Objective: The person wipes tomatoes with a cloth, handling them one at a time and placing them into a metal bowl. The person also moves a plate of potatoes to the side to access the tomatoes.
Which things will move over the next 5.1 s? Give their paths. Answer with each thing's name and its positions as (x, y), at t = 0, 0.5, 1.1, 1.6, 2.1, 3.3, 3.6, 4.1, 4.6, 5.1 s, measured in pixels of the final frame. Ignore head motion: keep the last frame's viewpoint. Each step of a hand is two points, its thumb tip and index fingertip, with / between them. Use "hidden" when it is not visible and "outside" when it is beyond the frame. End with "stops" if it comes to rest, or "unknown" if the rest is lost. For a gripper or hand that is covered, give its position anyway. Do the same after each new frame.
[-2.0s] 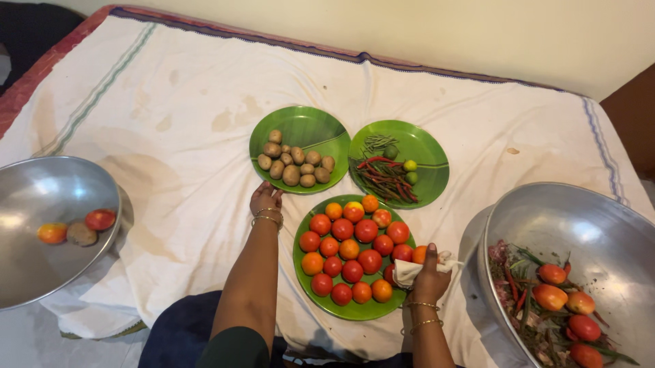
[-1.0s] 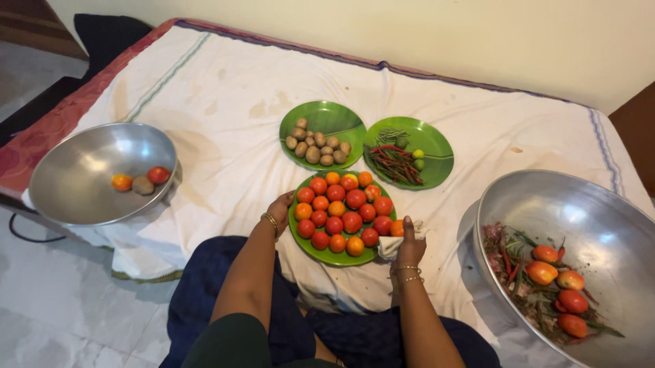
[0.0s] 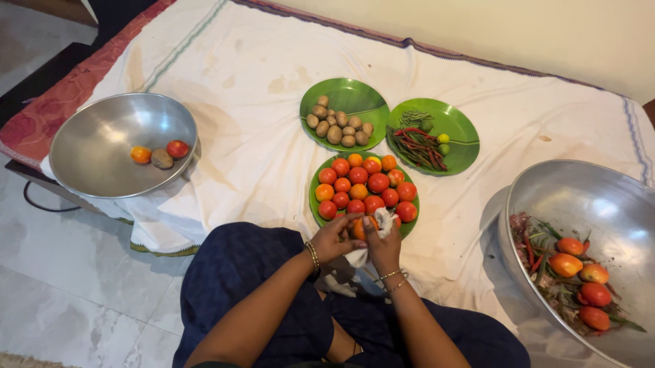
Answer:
white wiping cloth: (381, 225) (385, 221) (380, 223) (376, 227) (385, 223) (384, 223) (366, 229) (383, 212) (314, 178) (252, 174)
left hand: (364, 247)/(361, 213) (361, 221)/(367, 229) (358, 219)/(361, 237) (354, 208)/(357, 244) (364, 224)/(366, 237) (356, 213)/(358, 238) (352, 204)/(358, 219) (372, 227)/(375, 220) (337, 197)/(346, 198) (276, 173)/(296, 166)
right hand: (367, 220)/(374, 216) (379, 211)/(380, 208) (359, 226)/(373, 216) (357, 229)/(367, 211) (377, 217)/(379, 215) (370, 218)/(375, 215) (342, 233)/(361, 209) (367, 212)/(379, 197) (309, 178)/(312, 163) (255, 178)/(248, 152)

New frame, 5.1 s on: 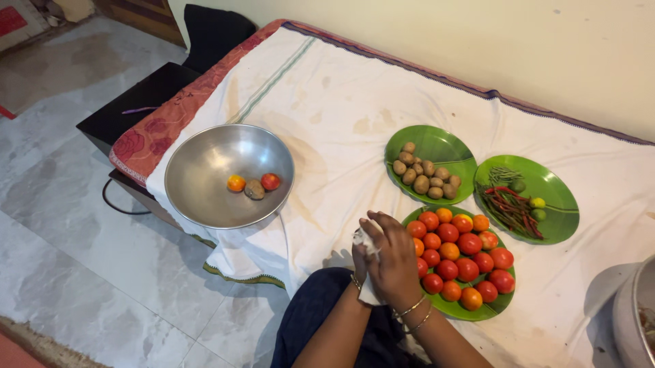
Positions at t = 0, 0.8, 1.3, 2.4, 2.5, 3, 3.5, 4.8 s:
white wiping cloth: (364, 245) (408, 242) (387, 252) (396, 242) (408, 236) (402, 251) (407, 262) (422, 258)
round orange tomato: hidden hidden hidden hidden (406, 270) (401, 263) (396, 256) hidden
left hand: (370, 234)/(392, 229) (398, 247)/(406, 260) (387, 255)/(403, 248) (388, 238)/(406, 239) (389, 241)/(409, 236) (384, 237)/(403, 242) (383, 238)/(393, 246) (404, 254)/(416, 255)
right hand: (366, 250)/(363, 222) (407, 246)/(409, 230) (389, 258)/(388, 236) (392, 242)/(398, 221) (400, 236)/(407, 216) (378, 275)/(375, 246) (400, 274)/(407, 244) (417, 263)/(427, 243)

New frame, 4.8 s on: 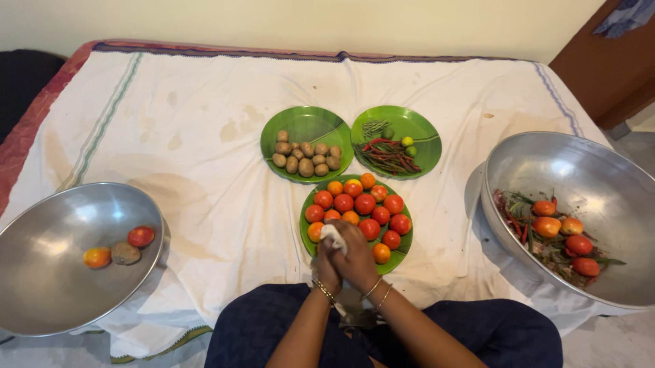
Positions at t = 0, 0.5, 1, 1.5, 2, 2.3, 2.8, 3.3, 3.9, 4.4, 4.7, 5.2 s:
white wiping cloth: (333, 237) (377, 240) (383, 241) (575, 185) (541, 229) (544, 224) (532, 225) (433, 231) (427, 262) (477, 242) (409, 310) (404, 314)
oval orange-red tomato: (547, 226) (547, 226) (547, 226) (541, 225) (535, 224) (532, 224) hidden hidden (433, 252) (463, 233) (449, 233) (442, 227)
left hand: (326, 237)/(338, 232) (346, 240)/(336, 223) (327, 245)/(308, 233) (330, 246)/(311, 232) (333, 246)/(315, 231) (335, 245)/(317, 230) (339, 244)/(321, 229) (342, 236)/(321, 221) (411, 250)/(425, 228) (446, 242)/(464, 212) (431, 237)/(448, 220) (422, 231)/(438, 212)
right hand: (331, 244)/(332, 221) (383, 252)/(376, 221) (396, 247)/(381, 224) (574, 192)/(573, 171) (533, 230)/(549, 212) (530, 223)/(547, 215) (521, 232)/(542, 219) (424, 240)/(435, 218) (415, 260)/(433, 235) (470, 237)/(484, 226) (405, 313)/(407, 265) (397, 315)/(389, 271)

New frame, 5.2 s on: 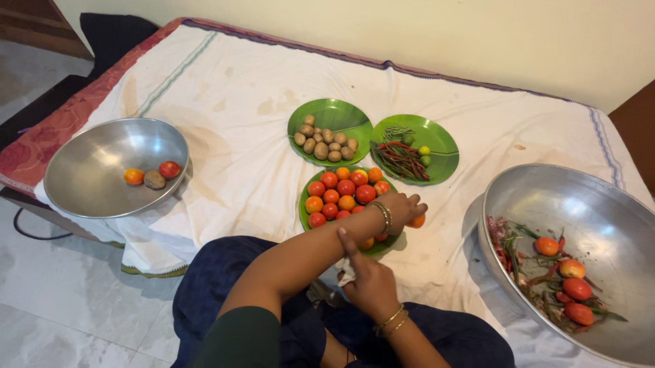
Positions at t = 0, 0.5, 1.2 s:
white wiping cloth: (347, 273) (404, 234) (365, 241)
oval orange-red tomato: (416, 219) (351, 224) (354, 238)
left hand: (400, 222)/(419, 209) (358, 238)/(346, 211) (345, 231)/(348, 236)
right hand: (343, 276)/(343, 230) (392, 227)/(411, 210) (343, 239)/(358, 224)

